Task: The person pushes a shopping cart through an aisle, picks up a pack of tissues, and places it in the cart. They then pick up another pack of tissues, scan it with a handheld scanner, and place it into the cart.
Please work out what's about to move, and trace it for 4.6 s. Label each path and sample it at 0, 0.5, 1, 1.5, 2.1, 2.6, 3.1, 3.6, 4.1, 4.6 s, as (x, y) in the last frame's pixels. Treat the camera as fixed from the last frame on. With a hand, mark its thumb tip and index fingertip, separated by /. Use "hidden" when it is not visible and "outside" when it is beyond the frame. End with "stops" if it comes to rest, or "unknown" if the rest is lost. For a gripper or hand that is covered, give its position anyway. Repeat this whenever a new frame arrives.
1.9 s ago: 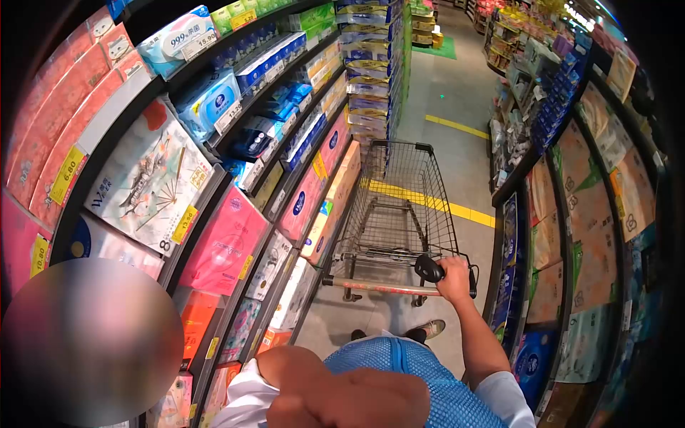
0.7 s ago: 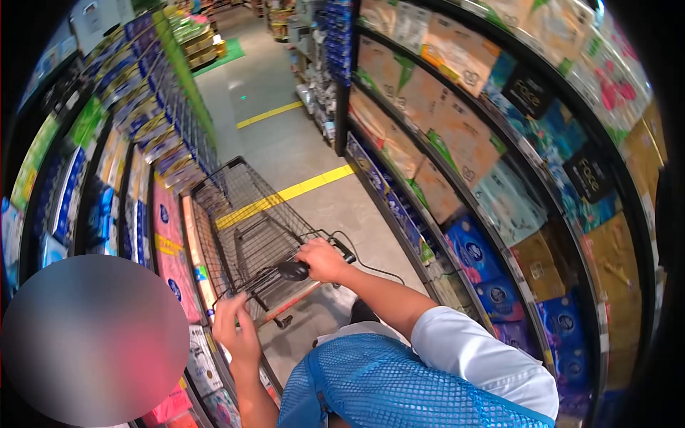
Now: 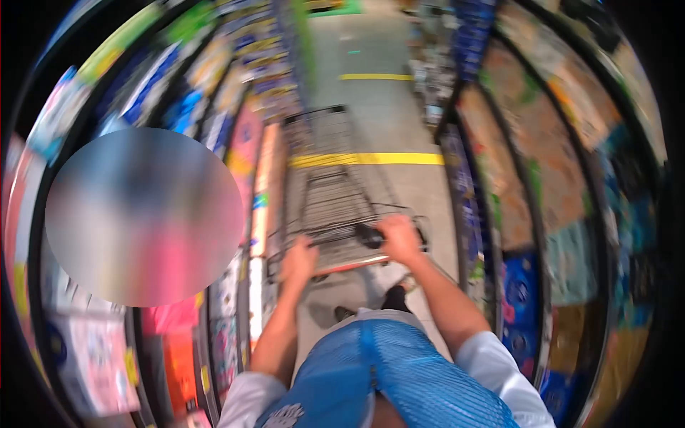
black wire shopping cart: (337, 193) (319, 194) (311, 196) stops

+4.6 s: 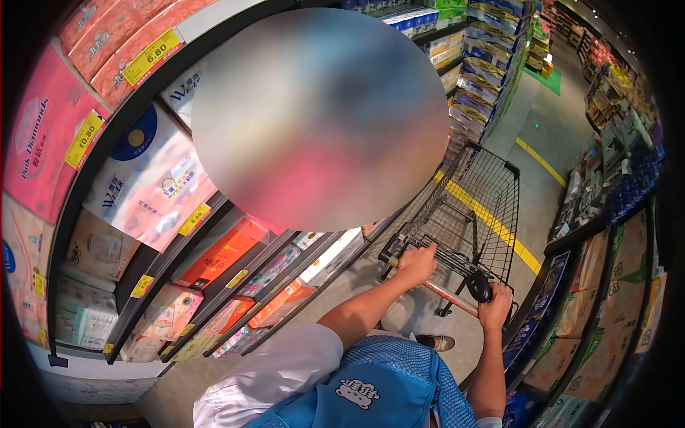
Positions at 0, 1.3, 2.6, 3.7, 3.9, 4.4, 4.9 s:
black wire shopping cart: (464, 223) (472, 228) (424, 267) (445, 255) (449, 245) (461, 231) (489, 219)
left hand: (432, 261)/(428, 254) (433, 262)/(429, 252) (402, 291)/(400, 288) (404, 297)/(399, 294) (404, 291)/(400, 283) (415, 270)/(412, 259) (433, 248)/(430, 236)
right hand: (486, 293)/(489, 288) (486, 297)/(487, 287) (457, 329)/(458, 321) (456, 337)/(457, 330) (452, 333)/(455, 325) (456, 316)/(460, 306) (470, 294)/(473, 284)

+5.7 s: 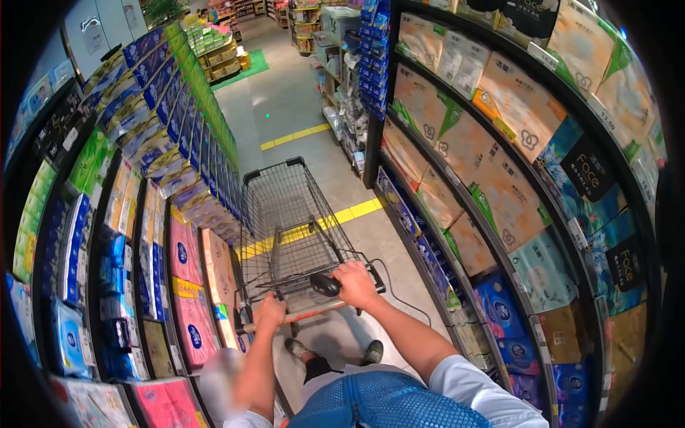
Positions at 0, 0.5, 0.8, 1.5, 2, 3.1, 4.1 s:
black wire shopping cart: (293, 235) (272, 211) (266, 196) (256, 173) (249, 172) (252, 171) (254, 169)
left hand: (284, 303)/(272, 295) (280, 269)/(273, 262) (273, 251)/(268, 246) (265, 218)/(258, 217) (197, 194)/(197, 190) (83, 175)/(74, 191) (86, 172)/(73, 185)
right hand: (342, 286)/(335, 279) (332, 254)/(329, 249) (321, 237)/(319, 232) (307, 193)/(305, 190) stops

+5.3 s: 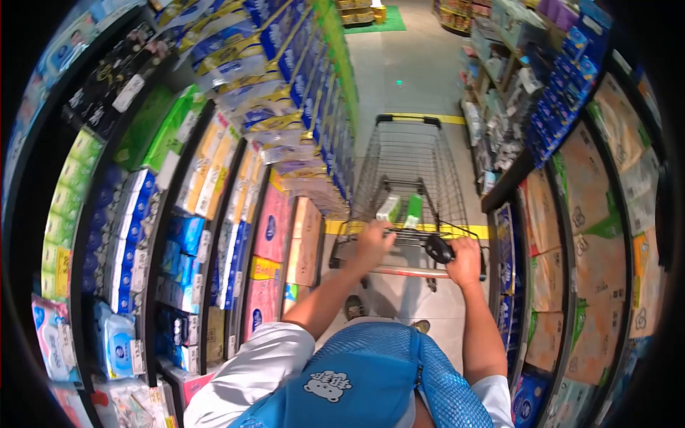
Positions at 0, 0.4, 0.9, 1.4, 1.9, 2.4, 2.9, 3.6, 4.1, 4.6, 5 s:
green tissue packs: (400, 210) (382, 214) stops
yellow and white tissue packs: (207, 163) (207, 163) (207, 163) (209, 161) (209, 158) (209, 159) (227, 174) (406, 185) (411, 203) stops
left hand: (392, 233)/(386, 224) (383, 246)/(382, 241) (208, 210)/(189, 208) (193, 189)/(188, 206) (193, 192)/(191, 203) (194, 189)/(194, 199) (200, 206)/(192, 205) (371, 203)/(366, 198) (377, 244)/(376, 234) (376, 248)/(374, 246) (374, 244)/(372, 245)

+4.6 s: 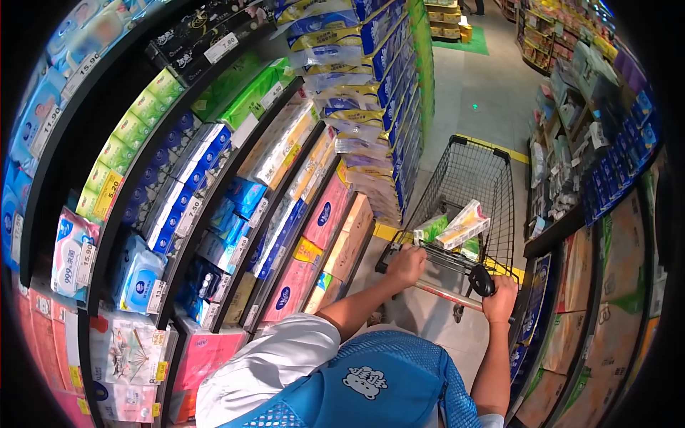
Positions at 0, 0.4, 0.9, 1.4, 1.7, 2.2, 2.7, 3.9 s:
black wire shopping cart: (462, 214) (465, 213) (463, 216) (464, 220) (464, 224) (451, 249) (418, 280) (364, 366)
left hand: (423, 261)/(422, 259) (423, 256)/(421, 257) (422, 260)/(419, 261) (422, 262)/(419, 261) (421, 266)/(418, 266) (415, 291)/(412, 289) (381, 316)/(380, 313) (330, 389)/(323, 384)
right hand: (490, 288)/(491, 282) (491, 286)/(492, 278) (491, 285)/(491, 278) (491, 287)/(492, 279) (491, 291)/(491, 283) (483, 314)/(485, 310) (449, 348)/(450, 343) (395, 420)/(393, 413)

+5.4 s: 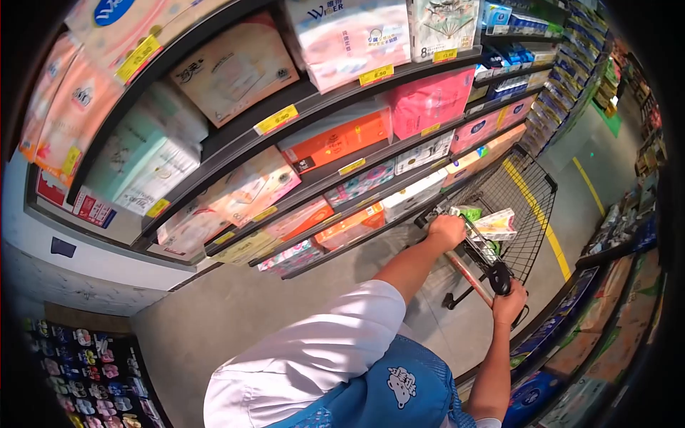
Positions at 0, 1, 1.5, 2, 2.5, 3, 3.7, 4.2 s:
black wire shopping cart: (498, 219) (442, 287) (392, 308) (336, 335) (306, 347) (261, 343) (237, 350) (240, 347)
left hand: (463, 234)/(456, 232) (397, 312)/(397, 308) (346, 320)/(352, 314) (297, 337)/(299, 326) (272, 357)/(274, 348) (238, 355)/(242, 349) (218, 346)/(222, 344) (164, 263)/(153, 251)
right hand: (504, 288)/(508, 283) (438, 370)/(440, 368) (389, 378)/(393, 375) (332, 398)/(334, 394) (303, 411)/(305, 407) (261, 404)/(262, 402) (248, 403)/(248, 400) (246, 402)/(247, 400)

